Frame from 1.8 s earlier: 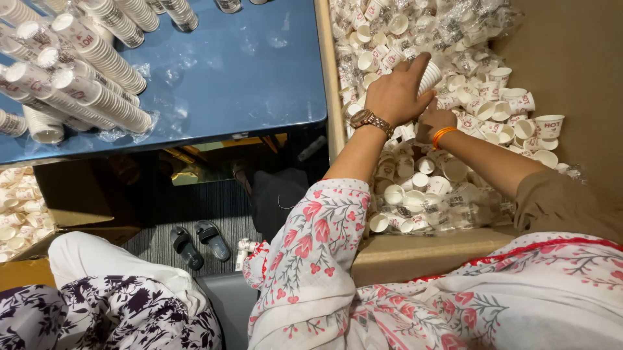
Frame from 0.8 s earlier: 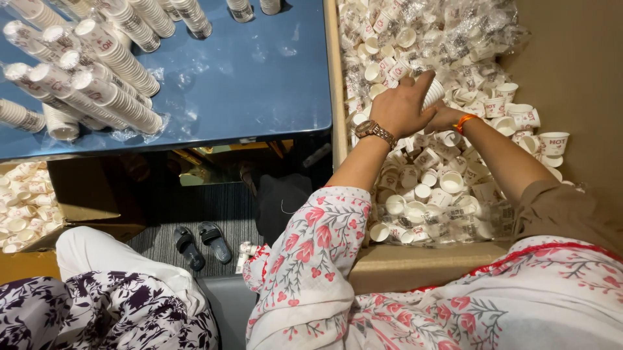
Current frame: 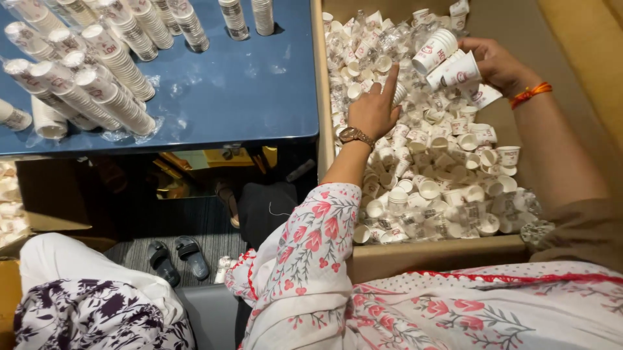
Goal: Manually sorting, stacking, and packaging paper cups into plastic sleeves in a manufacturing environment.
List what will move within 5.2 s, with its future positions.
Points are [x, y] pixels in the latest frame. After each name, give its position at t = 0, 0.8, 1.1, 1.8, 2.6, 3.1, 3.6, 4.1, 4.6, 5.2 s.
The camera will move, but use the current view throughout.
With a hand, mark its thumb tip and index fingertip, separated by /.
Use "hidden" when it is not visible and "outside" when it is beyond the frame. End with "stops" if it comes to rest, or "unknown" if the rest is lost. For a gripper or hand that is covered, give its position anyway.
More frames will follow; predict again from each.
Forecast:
stack of white paper cups: [395, 93] [420, 105] [419, 108] [427, 104] [423, 99] [419, 105] [379, 76] [229, 102] [252, 92] [276, 90]
handful of white paper cups: [452, 66] [479, 82] [446, 100] [472, 121] hidden hidden hidden hidden hidden hidden
left hand: [399, 110]/[394, 62] [416, 123]/[423, 78] [414, 126]/[421, 83] [421, 126]/[422, 84] [423, 123]/[416, 77] [423, 123]/[423, 77] [391, 86]/[370, 44] [260, 119]/[263, 108] [284, 119]/[292, 103] [420, 160]/[424, 156]
right hand: [456, 75]/[442, 55] [472, 78]/[464, 57] [437, 80]/[414, 76] [448, 96]/[440, 94] [471, 53]/[455, 60] [430, 77]/[418, 73] [442, 115]/[446, 100] [404, 151]/[397, 134] [404, 149]/[400, 133] [429, 175]/[424, 174]

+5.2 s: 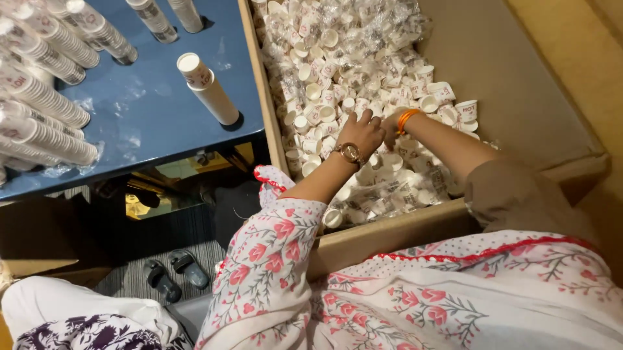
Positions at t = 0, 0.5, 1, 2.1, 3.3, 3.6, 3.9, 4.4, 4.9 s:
stack of white paper cups: [209, 90] [209, 90] [209, 90] [209, 90] [198, 109] [144, 150] [199, 187] [204, 176] [197, 179]
clear plastic sleeve: hidden hidden [356, 124] [256, 75] [180, 107] [123, 155] [181, 193] [189, 180] [184, 182]
left hand: [373, 138]/[376, 134] [391, 182]/[391, 179] [352, 95]/[350, 92] [232, 61]/[245, 76] [203, 139]/[208, 136] [187, 145]/[191, 140] [165, 144]/[172, 145] [149, 138]/[152, 142] [164, 149]/[162, 139]
right hand: [392, 150]/[388, 149] [393, 117]/[394, 117] [359, 74]/[356, 69] [270, 57]/[268, 49] [223, 125]/[222, 125] [176, 134]/[172, 131] [170, 142]/[169, 134] [170, 142]/[183, 151] [166, 143]/[166, 152]

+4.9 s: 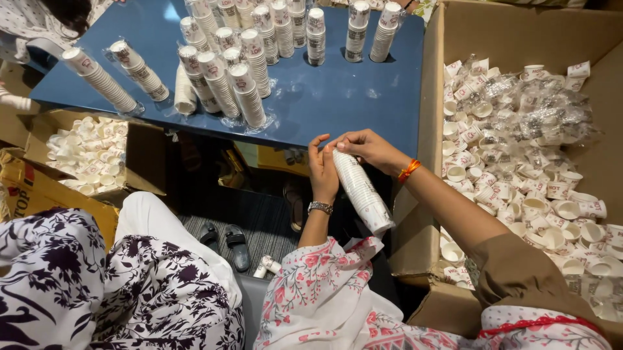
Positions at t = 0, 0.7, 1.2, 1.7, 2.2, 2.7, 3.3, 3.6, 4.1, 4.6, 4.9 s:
stack of white paper cups: [362, 191] [272, 106] [261, 73] [280, 77] stops
clear plastic sleeve: [362, 191] [272, 106] [261, 73] [280, 77] stops
handful of white paper cups: hidden hidden hidden hidden hidden hidden hidden hidden hidden [551, 212] [581, 204]
left hand: [328, 146]/[329, 137] [292, 115]/[258, 116] [280, 92]/[252, 102] [316, 120]/[284, 112] [542, 162]/[542, 127] [511, 184]/[513, 174] [511, 182]/[516, 171] [514, 183]/[520, 173] [513, 176]/[513, 169] [522, 207]/[534, 164] [547, 202]/[558, 162]
right hand: [339, 144]/[332, 150] [346, 141]/[344, 143] [351, 159]/[349, 146] [369, 153]/[364, 139] [524, 151]/[531, 155] [510, 141]/[505, 139] [458, 192]/[456, 186] [461, 189]/[454, 181] [463, 178]/[453, 170] [523, 201]/[520, 197] [556, 178]/[543, 175]

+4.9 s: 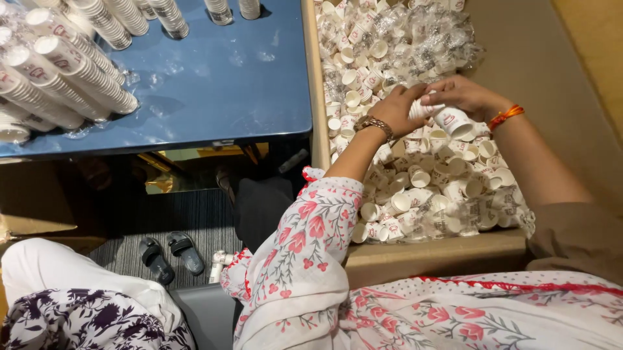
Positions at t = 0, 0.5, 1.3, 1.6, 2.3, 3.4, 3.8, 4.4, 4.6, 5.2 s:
stack of white paper cups: [419, 109] [416, 91] [417, 98] [414, 100] [406, 69] [405, 86] [405, 78] [414, 87] stops
handful of white paper cups: [453, 121] [447, 109] [457, 118] [457, 90] hidden hidden hidden hidden hidden hidden
left hand: [423, 129]/[424, 85] [429, 105]/[422, 74] [419, 113]/[412, 67] [430, 111]/[411, 87] [420, 81]/[398, 46] [406, 108]/[405, 56] [403, 102]/[398, 47] [408, 110]/[413, 58] stops
right hand: [425, 102]/[418, 102] [436, 72]/[420, 82] [431, 102]/[425, 96] [437, 73]/[432, 71] [384, 131]/[379, 130] [429, 79]/[425, 80] [373, 170]/[365, 152] [378, 175]/[377, 163] [373, 170]/[372, 157] [367, 159]/[369, 145]

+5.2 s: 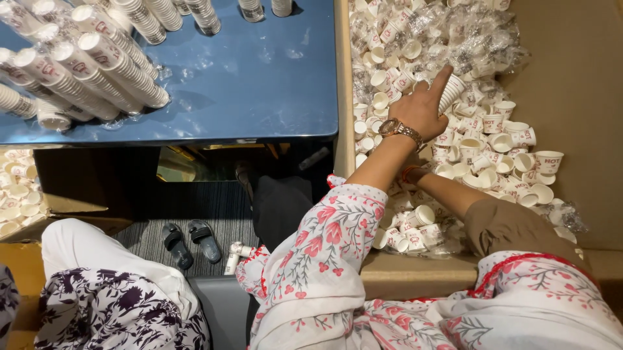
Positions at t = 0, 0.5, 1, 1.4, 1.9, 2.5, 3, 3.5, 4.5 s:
stack of white paper cups: [449, 93] [442, 91] [476, 103] [473, 98] [475, 95] [472, 107] [467, 97] stops
handful of white paper cups: hidden hidden [508, 117] [513, 122] [526, 85] [501, 88] [501, 128] hidden hidden
left hand: [440, 118]/[448, 62] [435, 119]/[444, 64] [459, 134]/[483, 76] [452, 126]/[473, 78] [460, 122]/[469, 74] [475, 132]/[475, 87] [474, 124]/[466, 71] [470, 120]/[459, 76] [464, 125]/[453, 90]
right hand: [390, 164]/[393, 149] [423, 135]/[426, 123] [504, 86]/[497, 72] [495, 99]/[487, 79] [532, 62]/[528, 69] [494, 85]/[496, 91] [496, 84]/[480, 95] [515, 68]/[501, 73] [459, 107]/[472, 73]

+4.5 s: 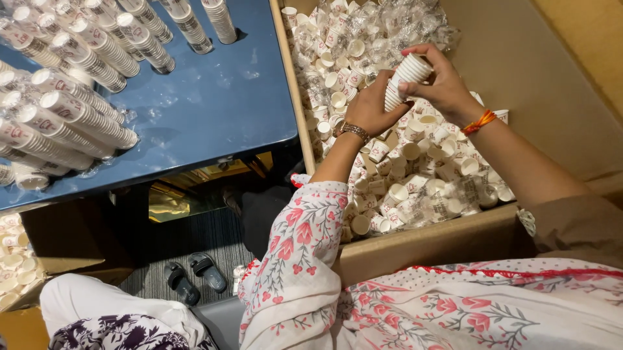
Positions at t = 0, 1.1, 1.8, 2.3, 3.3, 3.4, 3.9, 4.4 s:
stack of white paper cups: [405, 83] [379, 64] [232, 66] [197, 124] [223, 93] [225, 94] [202, 113] [202, 113]
clear plastic sleeve: hidden hidden hidden hidden hidden hidden [270, 61] [223, 141]
left hand: [410, 105]/[394, 76] [403, 84]/[353, 44] [247, 64]/[191, 43] [214, 120]/[215, 112] [222, 119]/[237, 106] [226, 121]/[240, 110] [258, 130]/[254, 119] [155, 139]/[149, 125]
right hand: [400, 90]/[405, 57] [389, 121]/[395, 58] [414, 128]/[411, 111] [420, 145]/[417, 126] [385, 117]/[385, 109] [378, 112]/[375, 107] [305, 92]/[300, 55] [275, 152]/[261, 126]

